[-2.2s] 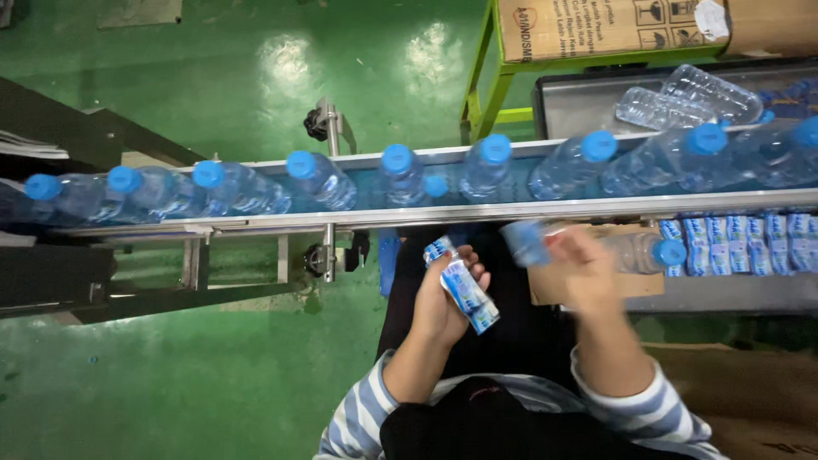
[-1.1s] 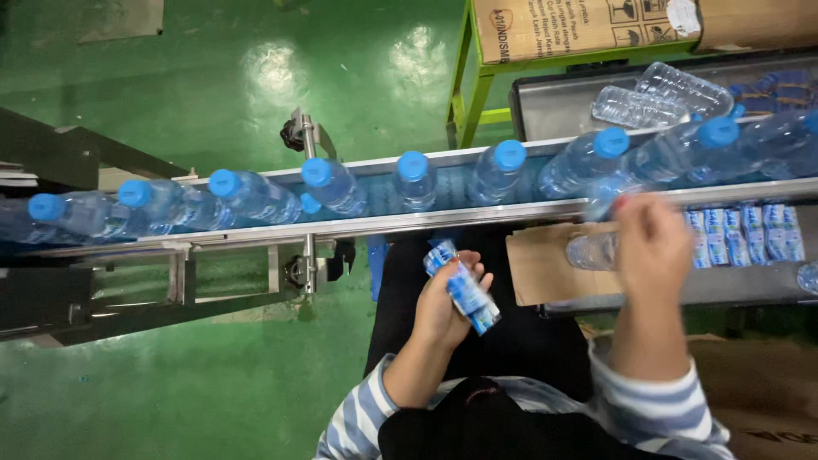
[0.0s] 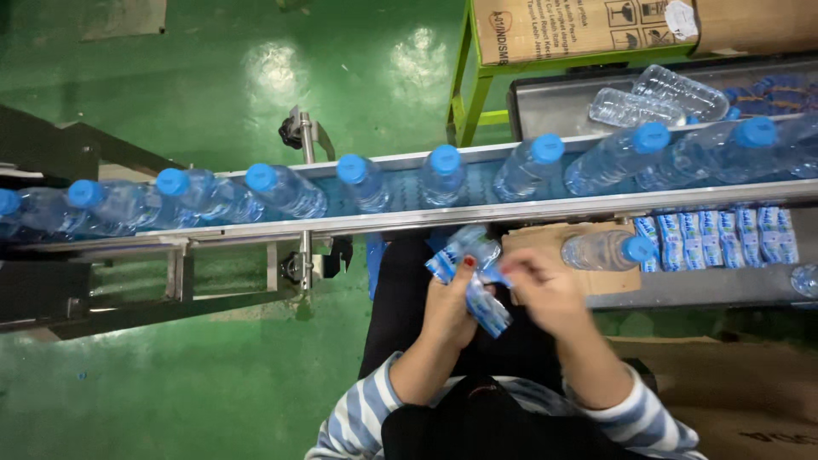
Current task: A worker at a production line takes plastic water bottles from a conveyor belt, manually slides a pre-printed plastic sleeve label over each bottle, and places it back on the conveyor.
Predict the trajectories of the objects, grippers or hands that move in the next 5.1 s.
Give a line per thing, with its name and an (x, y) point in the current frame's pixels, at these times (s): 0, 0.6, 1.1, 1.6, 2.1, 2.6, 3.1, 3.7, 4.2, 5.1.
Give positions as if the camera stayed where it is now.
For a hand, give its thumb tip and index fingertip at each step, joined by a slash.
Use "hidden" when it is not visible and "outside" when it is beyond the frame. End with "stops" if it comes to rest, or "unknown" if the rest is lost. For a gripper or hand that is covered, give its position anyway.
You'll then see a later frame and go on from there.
stack of blue sleeve labels: (470, 289) (467, 290) (413, 257) (314, 200) (386, 284) (494, 289) (494, 286) (515, 291) (516, 293) (541, 303)
single blue sleeve label: (478, 252) (544, 164) (488, 175) hidden hidden hidden hidden hidden hidden hidden
single blue sleeve label: hidden hidden (548, 261) (672, 144) hidden hidden hidden hidden hidden hidden
single blue sleeve label: hidden hidden hidden hidden hidden (539, 273) (585, 160) hidden hidden hidden
single blue sleeve label: hidden hidden hidden hidden hidden hidden hidden (570, 248) (623, 157) hidden
left hand: (475, 258)/(475, 261) (464, 257)/(473, 252) (470, 250)/(418, 222) (359, 197)/(304, 196) (372, 253)/(386, 246) (498, 254)/(508, 249) (493, 254)/(508, 253) (516, 254)/(529, 258) (517, 256)/(533, 260) (545, 272)/(554, 268)
right hand: (498, 270)/(498, 265) (519, 185)/(579, 128) (573, 262)/(568, 261) (686, 140)/(672, 144) (516, 199)/(585, 141) (561, 283)/(560, 269) (562, 173)/(620, 128) (592, 280)/(601, 243) (588, 176)/(657, 123) (611, 258)/(636, 269)

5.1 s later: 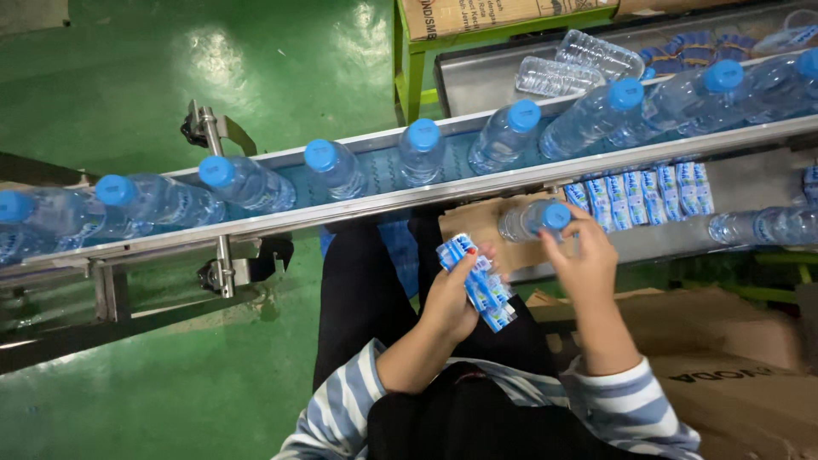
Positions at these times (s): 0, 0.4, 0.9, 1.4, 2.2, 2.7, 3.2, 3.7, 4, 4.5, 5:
stack of blue sleeve labels: (478, 282) (469, 283) (436, 274) (402, 274) (404, 264) (398, 267) (382, 270) (392, 265) (396, 267) (402, 267) (412, 266)
clear water bottle with blue cap: (534, 221) (518, 228) stops
single blue sleeve label: hidden hidden (463, 254) (429, 153) hidden hidden hidden hidden hidden hidden hidden
single blue sleeve label: hidden hidden hidden hidden (439, 271) (443, 127) (376, 168) hidden hidden hidden hidden
single blue sleeve label: hidden hidden hidden hidden hidden hidden hidden (461, 226) (444, 145) hidden hidden
single blue sleeve label: hidden hidden hidden hidden hidden hidden hidden hidden hidden (409, 256) (501, 133)
left hand: (479, 252)/(489, 247) (473, 251)/(477, 254) (452, 243)/(445, 248) (397, 237)/(409, 248) (433, 249)/(420, 264) (388, 236)/(410, 232) (372, 237)/(389, 233) (376, 232)/(398, 226) (385, 234)/(403, 227) (408, 238)/(408, 236) (403, 233)/(423, 230)
right hand: (542, 231)/(565, 240) (536, 272)/(589, 246) (479, 242)/(478, 244) (412, 171)/(455, 128) (442, 276)/(440, 269) (441, 142)/(456, 154) (366, 187)/(382, 114) (482, 214)/(480, 208) (440, 146)/(468, 158) (413, 256)/(417, 247) (498, 141)/(528, 148)

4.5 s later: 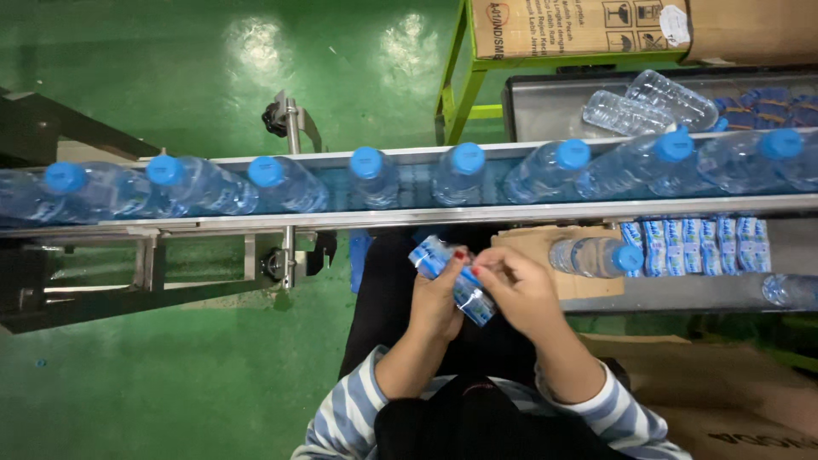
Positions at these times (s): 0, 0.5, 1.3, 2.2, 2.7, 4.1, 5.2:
stack of blue sleeve labels: (452, 279) (465, 279) (484, 284) (491, 283) (488, 292) (483, 288) (478, 293)
clear water bottle with blue cap: (594, 257) (594, 257) (594, 257) (598, 260) (708, 166) (427, 187) (427, 187)
single blue sleeve label: (463, 268) (582, 161) hidden hidden hidden hidden hidden
left hand: (463, 251)/(461, 249) (463, 245)/(479, 245) (484, 260)/(498, 255) (493, 258)/(507, 250) (493, 264)/(504, 257) (491, 257)/(492, 259) (497, 272)/(487, 265)
right hand: (470, 270)/(474, 262) (576, 169)/(609, 179) (703, 210)/(696, 216) (597, 253)/(613, 251) (763, 117)/(776, 128) (510, 276)/(510, 270) (506, 283)/(505, 283)

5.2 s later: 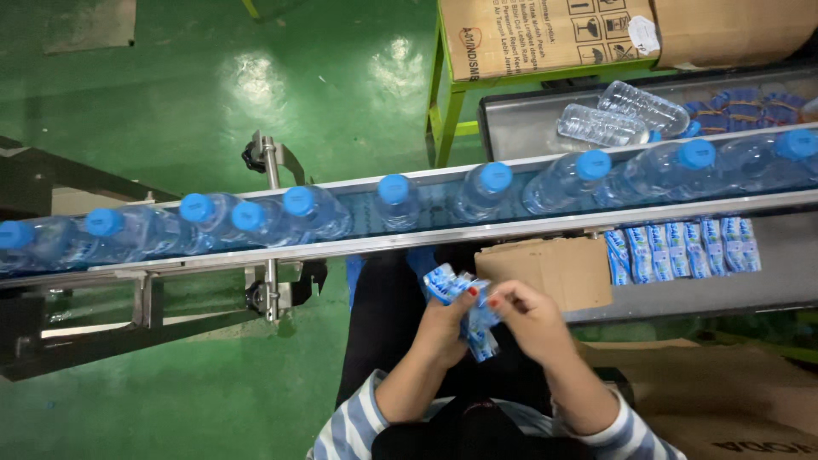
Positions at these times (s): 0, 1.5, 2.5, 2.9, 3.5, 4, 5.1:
stack of blue sleeve labels: (463, 309) (465, 303) (464, 301) (463, 299) (483, 307) (487, 299) (505, 303)
single blue sleeve label: hidden hidden (627, 202) (560, 181) hidden hidden hidden
single blue sleeve label: hidden hidden hidden hidden (501, 290) (592, 171) hidden
left hand: (479, 287)/(471, 280) (464, 278)/(480, 274) (462, 273)/(478, 270) (465, 271)/(477, 267) (491, 277)/(495, 277) (490, 270)/(501, 269) (504, 276)/(519, 270)
right hand: (489, 298)/(488, 298) (642, 187)/(627, 202) (657, 197)/(638, 219) (529, 198)/(587, 160) (518, 302)/(517, 298) (568, 187)/(625, 169) (713, 162)/(702, 188)

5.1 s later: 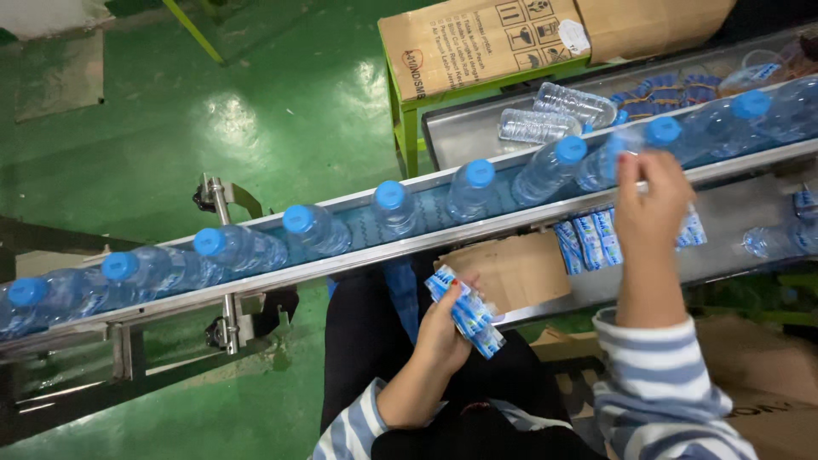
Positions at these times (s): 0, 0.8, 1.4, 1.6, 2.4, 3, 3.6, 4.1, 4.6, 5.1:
stack of blue sleeve labels: (465, 310) (445, 313) (463, 312) (458, 312) (441, 325) (416, 331) (396, 328) (420, 322) (416, 312) (431, 315)
single blue sleeve label: hidden hidden (609, 149) (533, 170) hidden hidden hidden hidden hidden hidden
single blue sleeve label: hidden hidden hidden hidden hidden hidden hidden (480, 271) (506, 174) hidden
left hand: (459, 284)/(475, 276) (460, 291)/(453, 290) (459, 283)/(475, 287) (456, 281)/(474, 283) (437, 293)/(457, 291) (411, 300)/(431, 295) (405, 302)/(401, 304) (440, 302)/(433, 293) (431, 291)/(433, 282) (459, 300)/(451, 299)
right hand: (625, 154)/(622, 179) (466, 315)/(473, 301) (611, 164)/(611, 178) (520, 194)/(564, 157) (430, 203)/(468, 152) (360, 231)/(381, 168) (415, 331)/(415, 324) (509, 279)/(501, 275) (503, 188)/(540, 178) (459, 307)/(459, 299)

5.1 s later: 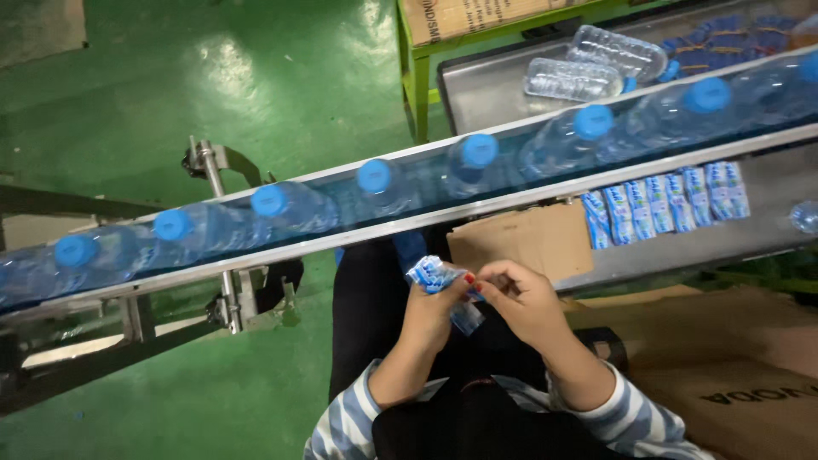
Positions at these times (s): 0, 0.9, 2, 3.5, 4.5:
stack of blue sleeve labels: (446, 291) (470, 298) (455, 294) (455, 304) (432, 301)
left hand: (477, 276)/(468, 274) (473, 267)/(489, 265) (472, 276)/(468, 267) (458, 273)/(472, 269) (439, 276)/(439, 267)
right hand: (476, 284)/(477, 276) (614, 136)/(714, 72) (485, 302)/(485, 289) (460, 186)/(497, 115) (458, 299)/(456, 288)

